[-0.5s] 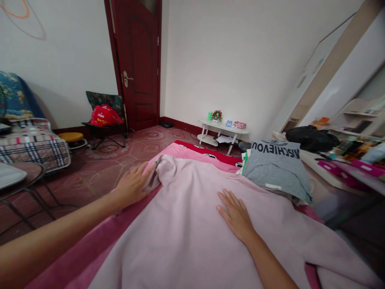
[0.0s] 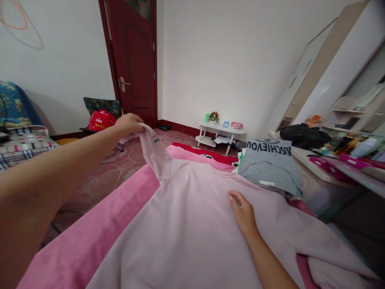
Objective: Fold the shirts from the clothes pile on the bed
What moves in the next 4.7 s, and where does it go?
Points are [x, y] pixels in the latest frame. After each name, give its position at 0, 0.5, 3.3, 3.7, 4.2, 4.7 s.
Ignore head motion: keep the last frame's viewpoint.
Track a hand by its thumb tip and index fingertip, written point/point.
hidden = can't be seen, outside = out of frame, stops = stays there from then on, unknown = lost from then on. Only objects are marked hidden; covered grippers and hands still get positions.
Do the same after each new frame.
pale pink sweatshirt with green logo: [196, 225] [202, 225] [195, 222] [195, 222] [187, 216] [200, 211]
left hand: [146, 130]/[143, 128] [177, 173]/[178, 162] [170, 261]/[187, 236] [172, 268]/[188, 230] [140, 212]/[140, 192] [155, 209]/[158, 206]

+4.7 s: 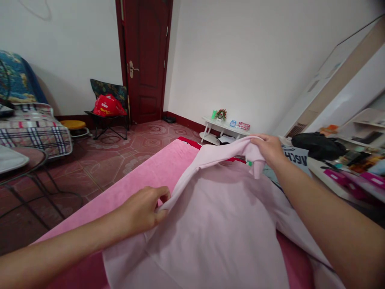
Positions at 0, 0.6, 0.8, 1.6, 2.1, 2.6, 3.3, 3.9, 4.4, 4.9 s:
pale pink sweatshirt with green logo: [217, 221] [222, 221] [220, 213] [220, 207] [219, 207] [215, 214] [224, 228] [223, 225] [227, 221] [235, 217]
left hand: [163, 210]/[167, 207] [207, 220]/[196, 215] [205, 210]/[197, 201] [199, 204]/[200, 204] [205, 202]/[201, 208] [202, 204]/[201, 207] [203, 205]/[201, 208] [203, 203]/[203, 186] [202, 175]/[199, 167] [217, 162]/[216, 159]
right hand: [251, 139]/[248, 136] [243, 175]/[238, 171] [227, 172]/[229, 166] [232, 169]/[230, 163] [216, 159]/[213, 152] [205, 166]/[208, 162] [262, 208]/[269, 202] [296, 186]/[295, 175] [182, 283]/[175, 249] [178, 249]/[180, 240]

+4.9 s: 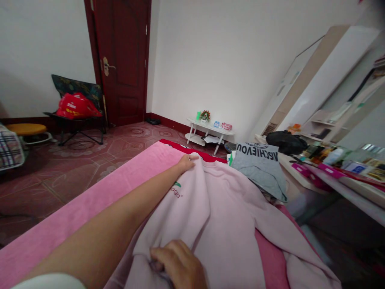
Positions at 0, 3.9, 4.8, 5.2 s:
pale pink sweatshirt with green logo: [211, 223] [185, 225] [186, 206] [185, 213]
left hand: [198, 164]/[197, 161] [197, 138]/[203, 135] [202, 218]/[208, 202] [198, 212]/[207, 209]
right hand: [146, 272]/[150, 259] outside/[177, 235] [211, 176]/[210, 167] [215, 165]/[217, 163]

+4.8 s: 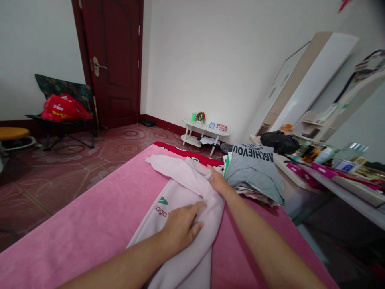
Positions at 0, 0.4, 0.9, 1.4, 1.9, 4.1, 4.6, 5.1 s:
pale pink sweatshirt with green logo: [183, 213] [182, 219] [179, 239] [181, 244] [177, 253] [184, 230] [184, 241] [183, 242]
left hand: [200, 226]/[206, 207] [196, 219]/[205, 215] [195, 218]/[203, 214] [209, 194]/[207, 178] [191, 195]/[195, 176] [179, 156]/[182, 153] [192, 236]/[201, 212] [192, 256]/[202, 224]
right hand: [209, 179]/[207, 170] [212, 168]/[214, 165] [207, 193]/[207, 185] outside outside [225, 191]/[218, 185] [210, 194]/[219, 182] [203, 189]/[203, 180]

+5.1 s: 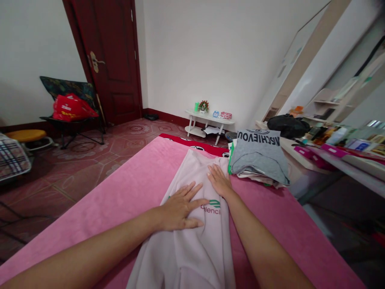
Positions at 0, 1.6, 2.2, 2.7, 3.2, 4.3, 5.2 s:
pale pink sweatshirt with green logo: [192, 218] [207, 196] [199, 197] [200, 194] [206, 207] [201, 208] [284, 238]
left hand: [201, 228]/[209, 202] [188, 168]/[190, 167] [189, 168]/[183, 169] [193, 158]/[185, 154] [173, 201]/[185, 200] [207, 196]/[207, 178] [279, 241]/[275, 218]
right hand: [208, 174]/[208, 166] [236, 195]/[227, 190] [221, 181]/[220, 182] [222, 173]/[223, 170] unknown

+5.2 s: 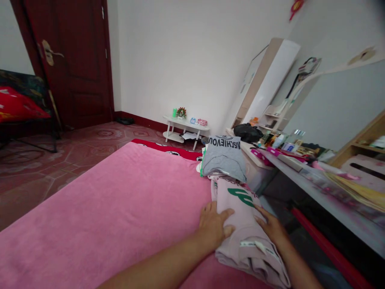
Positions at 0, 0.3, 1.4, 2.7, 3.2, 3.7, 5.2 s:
pale pink sweatshirt with green logo: [244, 226] [239, 222] [240, 212] [240, 212] [240, 212] hidden [125, 276]
left hand: [234, 228]/[233, 209] [217, 211]/[213, 192] [157, 205]/[165, 207] [158, 207]/[165, 207] [159, 207]/[166, 207] [160, 206]/[167, 206] [146, 186]/[154, 192]
right hand: [258, 213]/[253, 203] [233, 190]/[233, 178] [163, 224]/[162, 199] [166, 214]/[162, 199] unknown

